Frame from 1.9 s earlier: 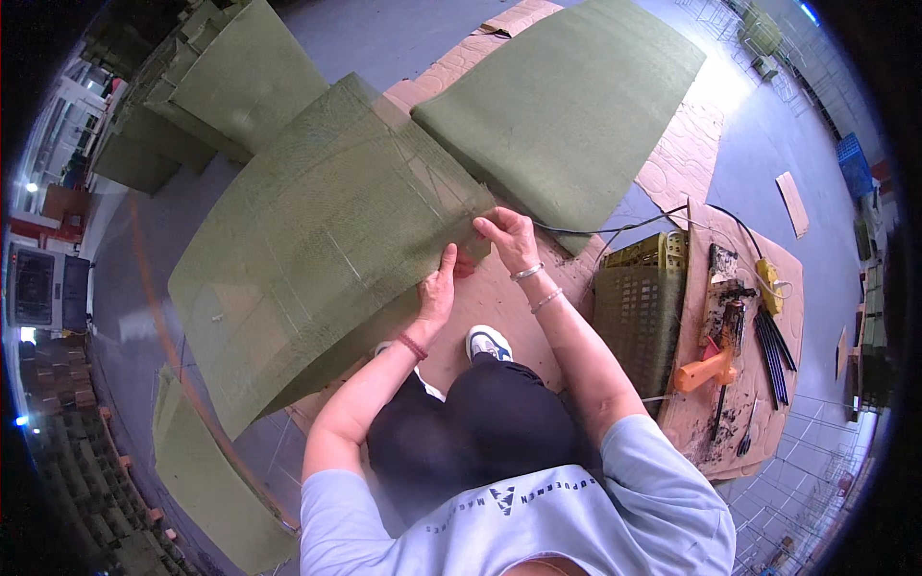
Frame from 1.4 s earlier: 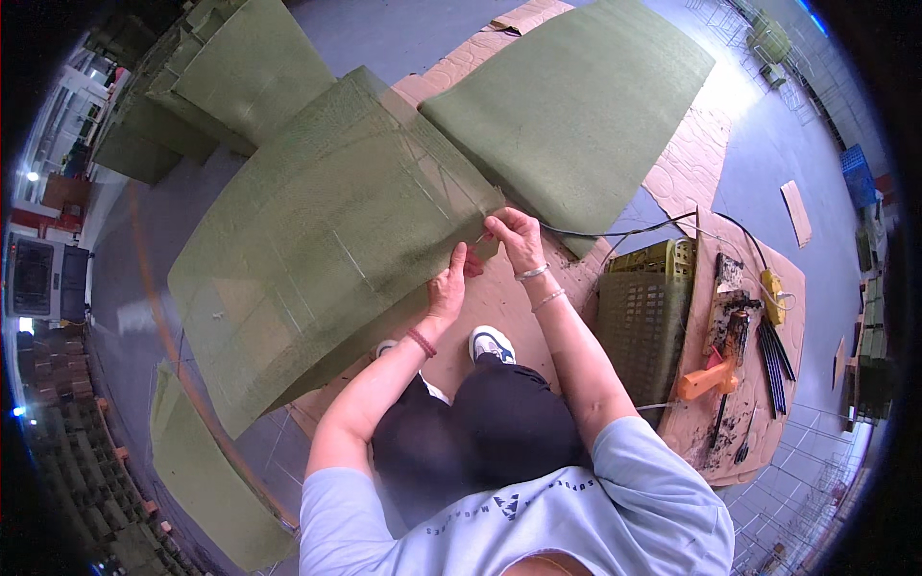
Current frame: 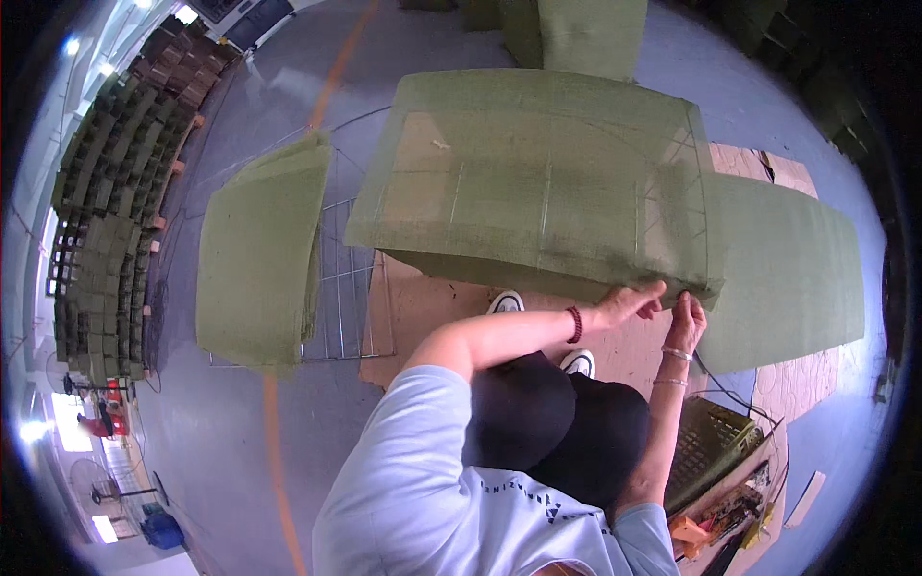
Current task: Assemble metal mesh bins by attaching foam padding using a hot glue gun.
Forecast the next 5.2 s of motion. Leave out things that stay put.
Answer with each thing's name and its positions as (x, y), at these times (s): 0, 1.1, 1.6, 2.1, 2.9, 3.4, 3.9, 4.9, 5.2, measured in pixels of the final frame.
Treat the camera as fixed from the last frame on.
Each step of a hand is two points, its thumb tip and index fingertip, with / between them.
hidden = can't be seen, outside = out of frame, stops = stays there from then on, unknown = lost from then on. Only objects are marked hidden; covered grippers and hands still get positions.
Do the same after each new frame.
green foam sheet: (545, 176) (578, 190) (582, 190) (580, 188) (576, 187) (583, 186) (573, 182) stops
left hand: (657, 284)/(655, 312) (649, 286)/(645, 299) (647, 294)/(642, 308) (633, 285)/(626, 305) (653, 293)/(648, 301) (671, 295)/(666, 306) (640, 290)/(640, 295) (616, 306)/(620, 285) (624, 296)/(619, 292)
right hand: (685, 293)/(681, 300) (671, 289)/(667, 292) (665, 287)/(659, 292) (665, 282)/(657, 288) (688, 261)/(718, 234) (679, 284)/(714, 246) (643, 301)/(687, 245) (627, 303)/(674, 243) (628, 304)/(675, 244)

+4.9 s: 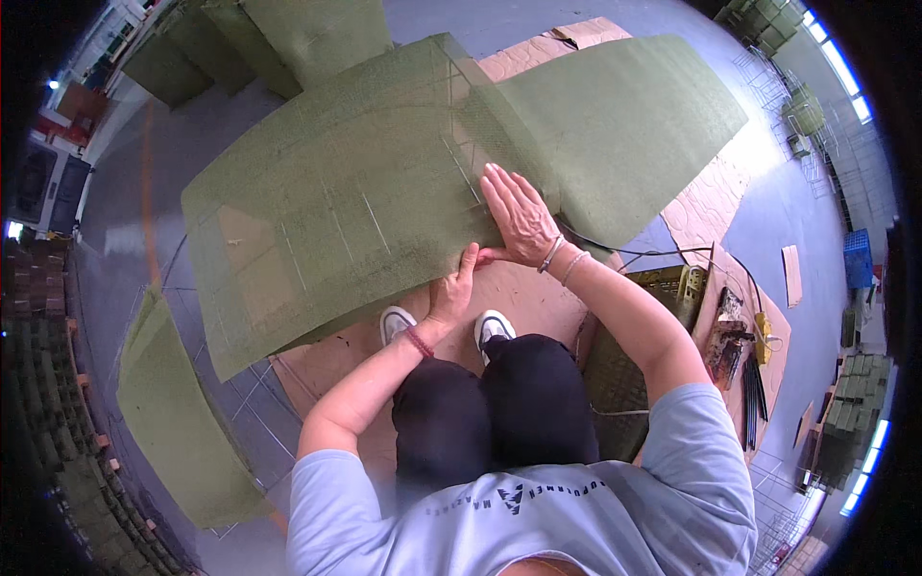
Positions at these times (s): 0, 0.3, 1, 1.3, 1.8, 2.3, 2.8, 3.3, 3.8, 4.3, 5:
green foam sheet: (363, 194) (363, 191) (359, 198) (353, 201) (336, 211) (349, 206) (352, 206) (349, 206) (338, 200) (332, 204) (330, 207)
left hand: (476, 265)/(467, 243) (475, 252)/(470, 250) (453, 264)/(452, 262) (449, 267)/(433, 236) (432, 273)/(427, 254) (415, 269)/(420, 286) (418, 270)/(410, 255) (391, 276)/(401, 274) (386, 289)/(394, 287) (391, 274)/(411, 277) (367, 288)/(390, 288)
right hand: (477, 261)/(485, 177) (482, 259)/(488, 177) (461, 267)/(467, 184) (463, 269)/(464, 185) (413, 285)/(415, 199) (430, 279)/(434, 196) (425, 284)/(436, 197) (390, 294)/(385, 210) (389, 288)/(375, 212) (378, 286)/(361, 225) (379, 283)/(362, 226)

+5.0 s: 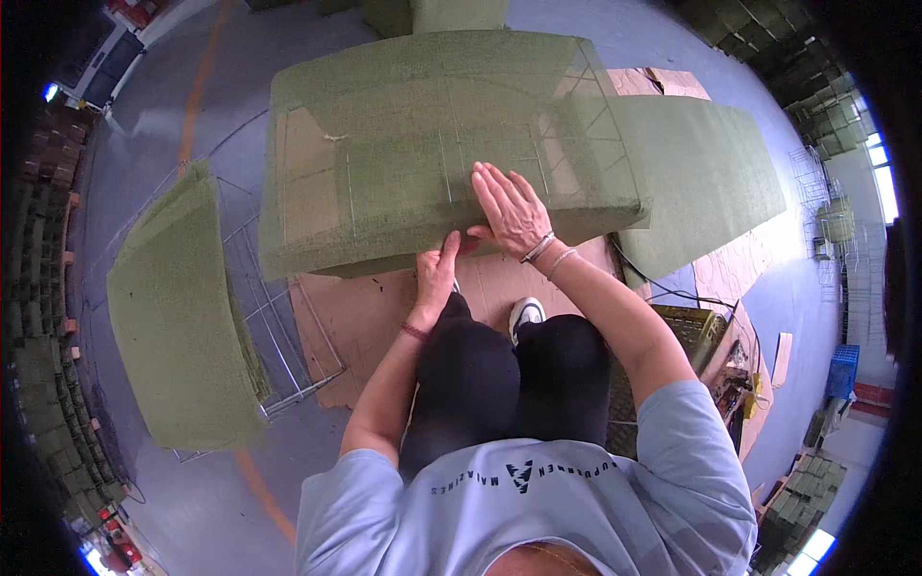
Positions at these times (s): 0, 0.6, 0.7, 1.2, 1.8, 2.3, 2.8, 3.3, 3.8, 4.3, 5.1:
green foam sheet: (447, 144) (446, 145) (447, 144) (451, 145) (460, 145) (455, 149) (454, 149) (458, 150) (459, 146) (457, 145) (472, 148)
left hand: (457, 233)/(471, 242) (456, 239)/(444, 276) (458, 239)/(447, 274) (463, 237)/(469, 249) (459, 230)/(474, 244) (460, 237)/(463, 260) (458, 234)/(467, 250) (468, 241)/(470, 255) (455, 241)/(460, 248) (457, 241)/(461, 242) (504, 211)/(497, 174)
right hand: (469, 233)/(476, 173) (465, 242)/(473, 176) (467, 239)/(475, 173) (476, 227)/(472, 177) (471, 226)/(470, 176) (466, 242)/(476, 175) (466, 248)/(468, 175) (466, 258)/(469, 178) (445, 256)/(444, 175) (449, 256)/(452, 185) (480, 236)/(496, 173)

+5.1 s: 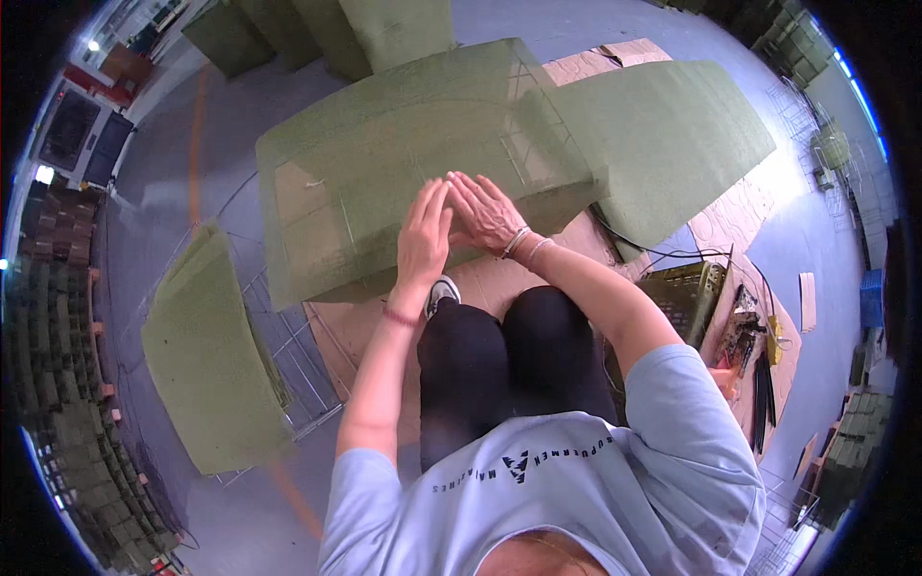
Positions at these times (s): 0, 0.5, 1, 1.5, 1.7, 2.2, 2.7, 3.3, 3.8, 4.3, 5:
green foam sheet: (421, 166) (432, 157) (437, 150) (449, 147) (454, 143) (459, 146) (453, 152) (450, 151) (451, 152) (447, 156) (439, 158)
left hand: (456, 211)/(445, 182) (478, 213)/(453, 173) (477, 214)/(455, 174) (491, 204)/(476, 164) stops
right hand: (450, 239)/(450, 182) (494, 206)/(496, 166) (492, 211)/(496, 169) (534, 192)/(531, 158) (536, 190)/(535, 155) (581, 181)/(573, 158) (583, 183)/(588, 188) (580, 182)/(579, 180) (584, 181)/(583, 176) (581, 187)/(583, 181) (534, 193)/(549, 149)

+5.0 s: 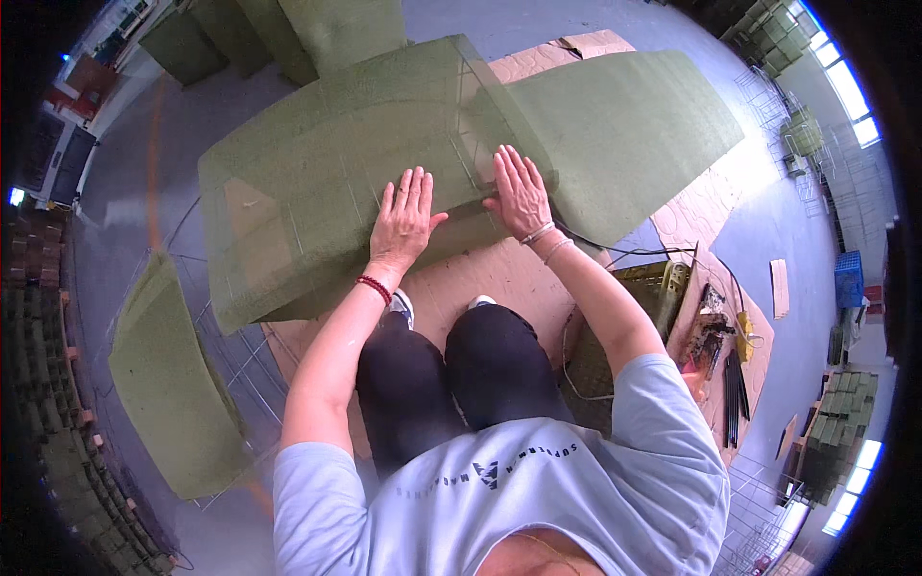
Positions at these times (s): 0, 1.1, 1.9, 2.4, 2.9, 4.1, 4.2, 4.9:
green foam sheet: (372, 176) (355, 161) (367, 173) (367, 173) (367, 173) (319, 192) (309, 191) (299, 198)
orange hot glue gun: (696, 379) (696, 379) (696, 379) (678, 370) (688, 371) (319, 395) (306, 391) (312, 365)
right hand: (482, 201)/(497, 154) (468, 170)/(467, 136) (581, 235)/(592, 225) (683, 363)/(679, 373) (686, 355)/(678, 354) (365, 364)/(359, 354) (356, 359)/(352, 354) (354, 343)/(350, 331)

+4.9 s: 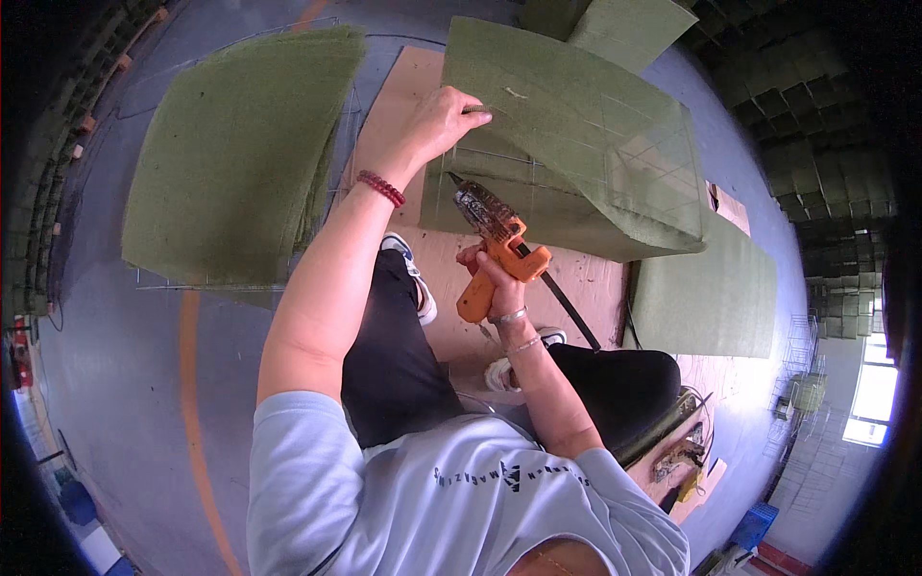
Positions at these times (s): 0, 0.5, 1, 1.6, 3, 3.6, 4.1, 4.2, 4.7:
orange hot glue gun: (500, 242) (508, 241) (518, 242) (529, 244) (550, 251) (564, 254) (577, 257) (578, 258) (587, 261)
left hand: (493, 117)/(475, 109) (485, 117)/(467, 108) (481, 115)/(462, 105) stops
right hand: (477, 257)/(477, 245) (484, 254)/(482, 248) (491, 258)/(488, 249) (498, 258)/(494, 249) (509, 261)/(504, 252) (517, 262)/(514, 255) (526, 263)/(521, 257) (528, 263)/(523, 257) (535, 265)/(533, 257)

